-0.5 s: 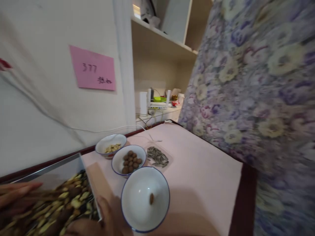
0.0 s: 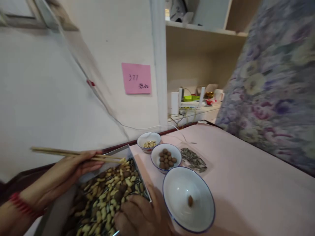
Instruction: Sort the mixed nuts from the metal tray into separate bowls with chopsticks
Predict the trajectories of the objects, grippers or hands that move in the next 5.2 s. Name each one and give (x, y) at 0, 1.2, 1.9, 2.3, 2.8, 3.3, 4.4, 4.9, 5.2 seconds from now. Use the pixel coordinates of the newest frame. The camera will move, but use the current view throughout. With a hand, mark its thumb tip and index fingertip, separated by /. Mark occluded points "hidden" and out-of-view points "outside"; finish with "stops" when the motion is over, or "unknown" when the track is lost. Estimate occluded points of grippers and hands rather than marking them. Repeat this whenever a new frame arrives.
wooden chopsticks: (76, 155) (74, 176) (65, 175) (92, 136) (81, 140) (103, 173) (93, 168) (114, 128) (93, 135)
left hand: (93, 154)/(98, 151) (98, 174)/(98, 179) (94, 171)/(94, 176) (110, 136)/(113, 138) (106, 138)/(109, 139) (118, 175)/(123, 178) (112, 168)/(113, 172) (126, 125)/(128, 127) (113, 133)/(115, 135)
right hand: (111, 232)/(116, 218) outside/(116, 224) outside/(116, 224) outside/(115, 223) outside/(115, 223) outside/(117, 224) outside/(117, 223) outside/(116, 223) outside/(116, 223)

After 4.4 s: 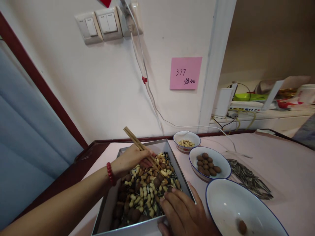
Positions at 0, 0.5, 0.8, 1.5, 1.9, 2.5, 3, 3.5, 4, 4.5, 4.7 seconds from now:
wooden chopsticks: (142, 148) (159, 118) (145, 121) (121, 165) (121, 159) (116, 138) (157, 118) (118, 154) (126, 157) (113, 149) (123, 137)
left hand: (156, 152)/(156, 157) (170, 117)/(171, 119) (160, 122)/(161, 124) (136, 167)/(140, 168) (135, 165)/(138, 166) (136, 139)/(138, 141) (172, 121)/(171, 122) (136, 158)/(138, 159) (137, 160)/(140, 163) (132, 151)/(131, 155) (140, 137)/(142, 140)

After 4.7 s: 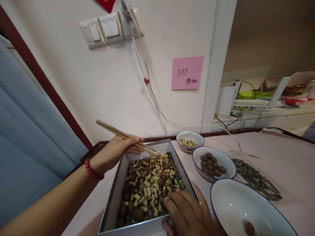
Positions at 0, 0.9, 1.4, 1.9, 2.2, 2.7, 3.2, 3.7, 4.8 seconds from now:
wooden chopsticks: (127, 137) (120, 154) (128, 153) (125, 137) (161, 118) (132, 145) (136, 148) (129, 144) (137, 147)
pale peanut: hidden hidden hidden (157, 149) (183, 137) hidden hidden hidden hidden
left hand: (143, 137)/(145, 140) (137, 157)/(138, 157) (141, 155)/(142, 159) (140, 135)/(143, 137) (171, 118)/(172, 120) (147, 147)/(146, 149) (149, 150)/(147, 154) (145, 146)/(144, 149) (151, 150)/(150, 155)

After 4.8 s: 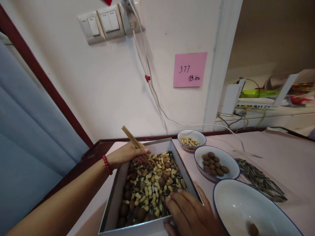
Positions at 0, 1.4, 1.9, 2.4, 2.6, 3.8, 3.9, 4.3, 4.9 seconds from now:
wooden chopsticks: (138, 146) (133, 141) (135, 143) (135, 145) (133, 147) (133, 143) (130, 141) (130, 142) (134, 142)
left hand: (152, 149)/(151, 154) (148, 143)/(147, 147) (148, 144)/(147, 147) (147, 149)/(147, 152) (145, 150)/(148, 151) (147, 147)/(146, 150) (145, 144)/(144, 148) (145, 145)/(143, 148) (148, 145)/(146, 148)

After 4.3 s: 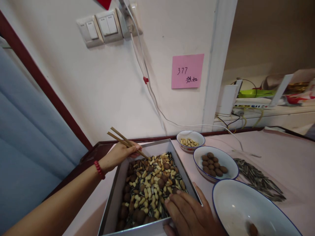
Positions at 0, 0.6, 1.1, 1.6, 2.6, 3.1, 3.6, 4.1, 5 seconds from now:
wooden chopsticks: (129, 144) (133, 144) (136, 144) (129, 143) (134, 145) (151, 120) (142, 131) (147, 148) (138, 143)
left hand: (144, 146)/(142, 149) (147, 146)/(145, 150) (150, 147)/(148, 150) (142, 143)/(141, 146) (149, 147)/(147, 150) (164, 121)/(165, 124) (161, 132)/(162, 135) (160, 152)/(160, 155) (148, 142)/(151, 144)

